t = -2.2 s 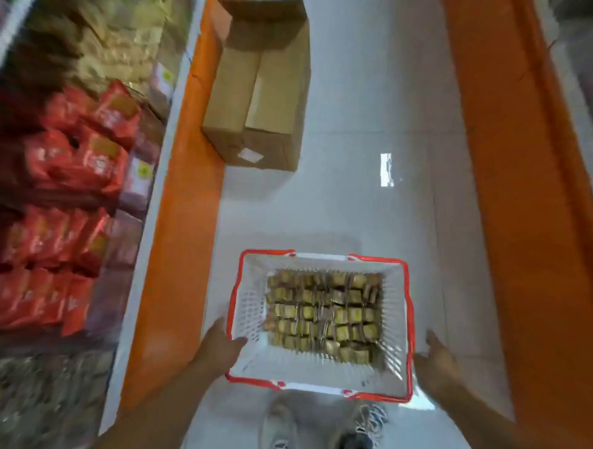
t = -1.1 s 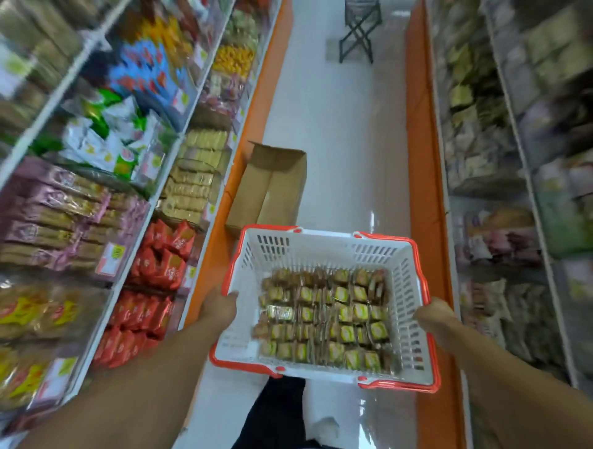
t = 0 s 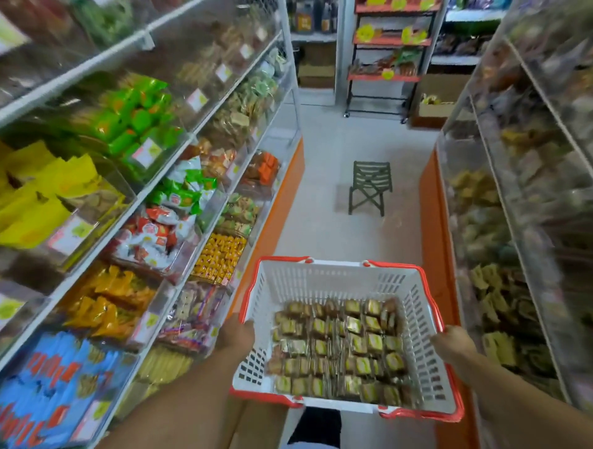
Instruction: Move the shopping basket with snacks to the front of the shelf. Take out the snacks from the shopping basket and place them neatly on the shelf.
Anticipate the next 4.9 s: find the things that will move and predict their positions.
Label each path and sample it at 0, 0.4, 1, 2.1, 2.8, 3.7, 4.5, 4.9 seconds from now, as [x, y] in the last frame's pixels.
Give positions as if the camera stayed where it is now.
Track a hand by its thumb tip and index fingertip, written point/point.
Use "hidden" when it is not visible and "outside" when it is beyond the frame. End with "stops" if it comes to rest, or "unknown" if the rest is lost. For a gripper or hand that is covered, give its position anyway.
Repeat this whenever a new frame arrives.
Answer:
white shopping basket with red rim: [343, 340] [346, 224] [357, 133] [323, 99] [324, 133] [319, 172] [317, 163] [317, 163]
left hand: [249, 320]/[241, 317] [273, 225]/[262, 222] [302, 146]/[295, 152] [300, 136]/[299, 142] [318, 165]/[317, 169] [312, 201]/[309, 205] [319, 180]/[320, 181] [323, 186]/[319, 187]
right hand: [437, 341]/[438, 341] [413, 230]/[418, 234] [402, 134]/[405, 138] [344, 85]/[344, 89] [332, 121]/[332, 123] [323, 160]/[323, 160] [319, 172]/[313, 174] [318, 186]/[312, 191]

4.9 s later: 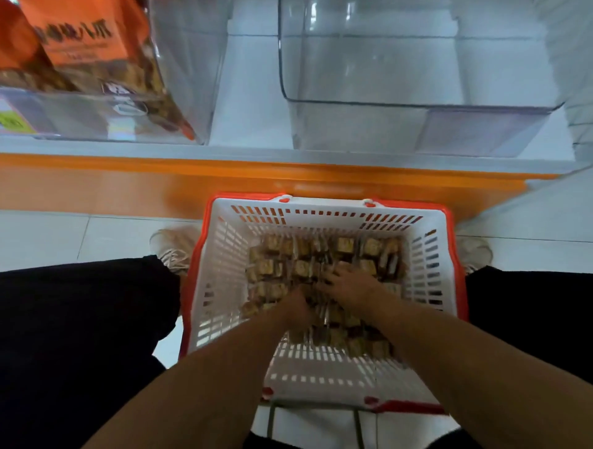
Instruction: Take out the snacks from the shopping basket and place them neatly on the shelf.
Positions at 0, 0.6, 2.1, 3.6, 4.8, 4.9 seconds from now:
bunch of small wrapped yellow snacks: hidden hidden outside outside [329, 17] [328, 14]
bunch of small wrapped yellow snacks: hidden hidden [323, 56] [354, 0] [360, 34] [358, 33]
left hand: [328, 316]/[330, 297] [352, 326]/[346, 300] [327, 29]/[358, 20] outside [405, 10]/outside [405, 10]/outside
right hand: [338, 292]/[316, 277] [345, 303]/[326, 287] outside outside [327, 10]/[328, 14] outside/[323, 10]

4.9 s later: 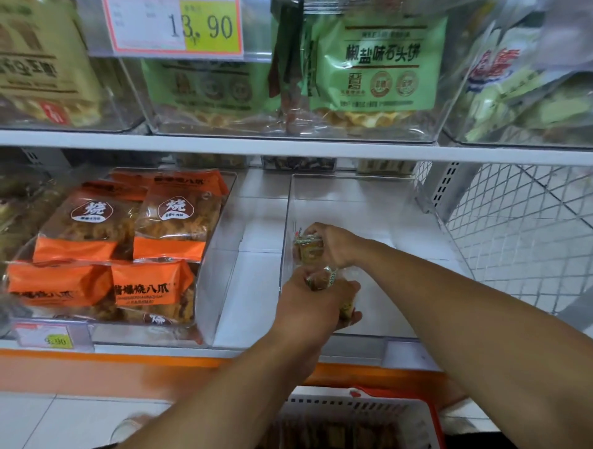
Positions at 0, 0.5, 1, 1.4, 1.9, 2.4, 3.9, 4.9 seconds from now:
bunch of small wrapped yellow snacks: [309, 247] [306, 252] [307, 256] [304, 257] [310, 234] [305, 233] stops
bunch of small wrapped yellow snacks: [330, 289] [328, 289] [326, 286] [327, 288] [328, 286] [328, 286] [335, 280] [338, 302]
left hand: [356, 281]/[342, 264] [358, 280]/[342, 263] [358, 278]/[345, 262] [358, 275]/[345, 260] [356, 278]/[340, 261] [358, 277]/[338, 262] [334, 287]/[341, 257] [355, 273]/[368, 272]
right hand: [307, 238]/[306, 248] [322, 274]/[294, 236] [309, 256]/[293, 256] [304, 265]/[297, 261] [298, 252]/[313, 221] [309, 246]/[311, 237] [372, 275]/[356, 241] [349, 323]/[345, 254]

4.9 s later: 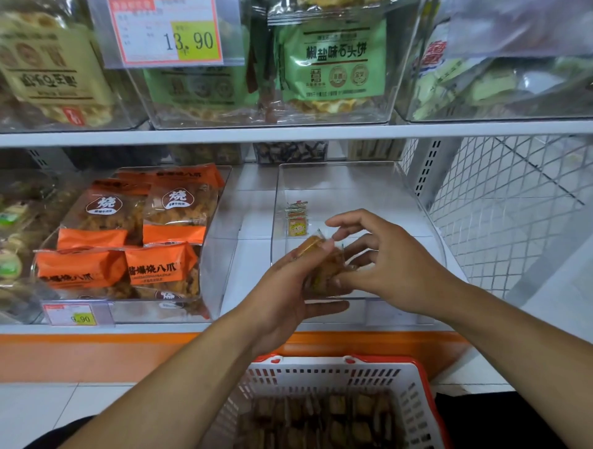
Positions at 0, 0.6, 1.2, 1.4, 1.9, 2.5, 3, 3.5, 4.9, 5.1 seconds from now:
bunch of small wrapped yellow snacks: [321, 265] [324, 248] [304, 232] [302, 236] [306, 236] [300, 240] [296, 234] stops
left hand: [333, 239]/[347, 241] [312, 230]/[338, 235] [347, 317]/[326, 297] [344, 317]/[327, 298] [343, 317]/[330, 296] [339, 324]/[331, 294] [336, 320]/[340, 285] [304, 444]/[306, 419] outside outside
right hand: [332, 284]/[324, 225] [319, 269]/[320, 230] [302, 244]/[308, 229] [312, 220]/[308, 225] [310, 242]/[317, 221] [293, 252]/[300, 242] [310, 250]/[316, 227] [309, 350]/[306, 355] outside unknown

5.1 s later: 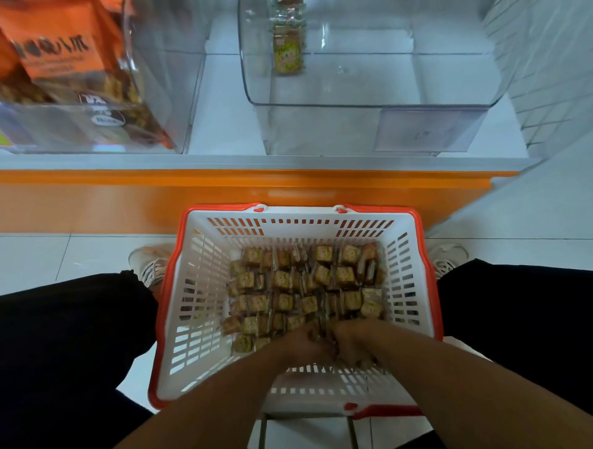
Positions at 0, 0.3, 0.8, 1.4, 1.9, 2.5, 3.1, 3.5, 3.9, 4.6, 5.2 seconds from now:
bunch of small wrapped yellow snacks: hidden [343, 354] [311, 287] [345, 7] outside outside [363, 86] [358, 83] [365, 86] [294, 52] [287, 67]
bunch of small wrapped yellow snacks: hidden [305, 329] [268, 264] [261, 89] [267, 32] [271, 20] [286, 42] [285, 46] [278, 36] [297, 67] [294, 66]
left hand: [336, 349]/[338, 341] [310, 329]/[303, 324] [284, 276]/[274, 252] [291, 86]/[320, 68] outside/[323, 1] outside outside/[323, 26] outside/[311, 24] outside/[306, 9] [331, 18]/[309, 43] [327, 26]/[308, 44]

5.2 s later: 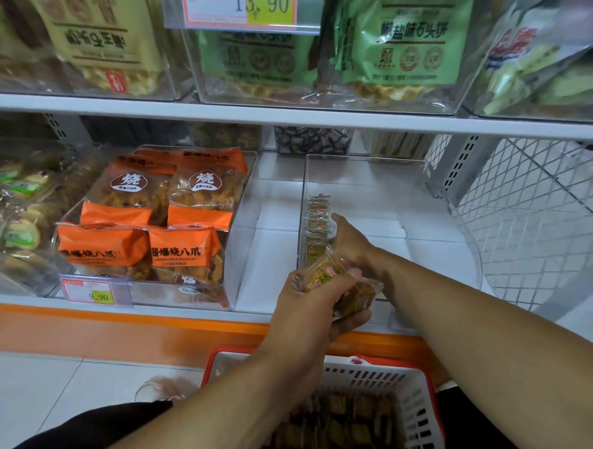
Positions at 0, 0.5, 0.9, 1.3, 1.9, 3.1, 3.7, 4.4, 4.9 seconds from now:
bunch of small wrapped yellow snacks: [335, 281] [331, 273] [323, 263] [322, 256] [348, 267] [282, 251] [287, 248] [326, 254] [340, 257]
small wrapped yellow snack: hidden [355, 281] [358, 270] [390, 246] [399, 243] [319, 268] [319, 267] hidden hidden
left hand: [360, 272]/[342, 263] [350, 254]/[352, 254] [309, 227]/[352, 247] [303, 223]/[347, 243] [340, 234]/[374, 254] [270, 218]/[293, 235] [271, 211]/[289, 227] [309, 236]/[325, 232] [317, 236]/[340, 235]
right hand: [319, 246]/[329, 218] [341, 210]/[340, 214] [356, 278]/[355, 264] [392, 236]/[368, 236] [383, 245]/[375, 225] [330, 269]/[325, 242] [321, 251]/[330, 229] [334, 274]/[337, 221] [352, 280]/[345, 236]

